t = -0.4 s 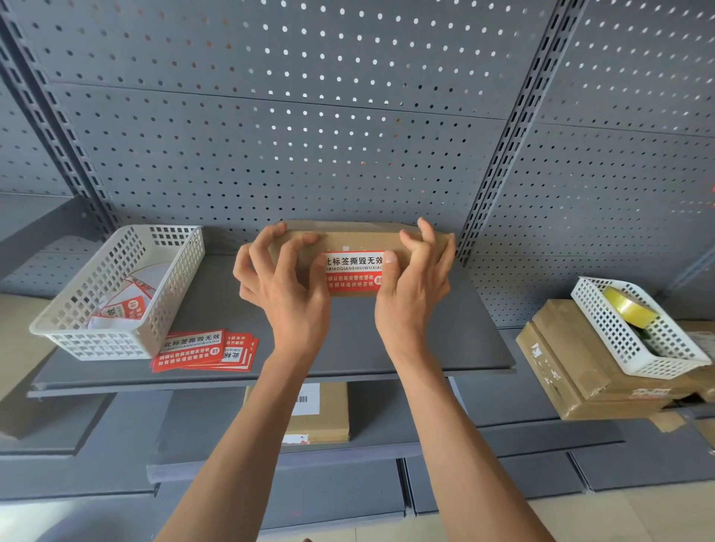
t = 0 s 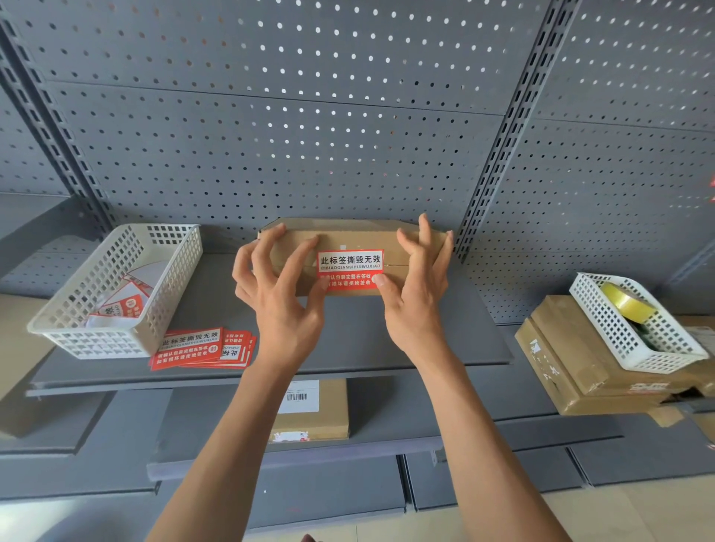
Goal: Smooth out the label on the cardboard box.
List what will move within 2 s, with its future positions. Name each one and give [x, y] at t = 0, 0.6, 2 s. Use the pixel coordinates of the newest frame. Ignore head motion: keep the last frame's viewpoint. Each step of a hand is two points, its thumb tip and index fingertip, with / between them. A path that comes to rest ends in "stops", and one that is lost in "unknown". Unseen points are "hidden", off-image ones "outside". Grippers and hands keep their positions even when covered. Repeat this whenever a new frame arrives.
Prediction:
brown cardboard box with red and white label: [351, 256] [350, 256] [349, 272]
left hand: [322, 279]/[315, 240] [350, 280]/[318, 240] [314, 325]/[312, 273]
right hand: [382, 272]/[398, 236] [349, 283]/[399, 233] [406, 316]/[395, 263]

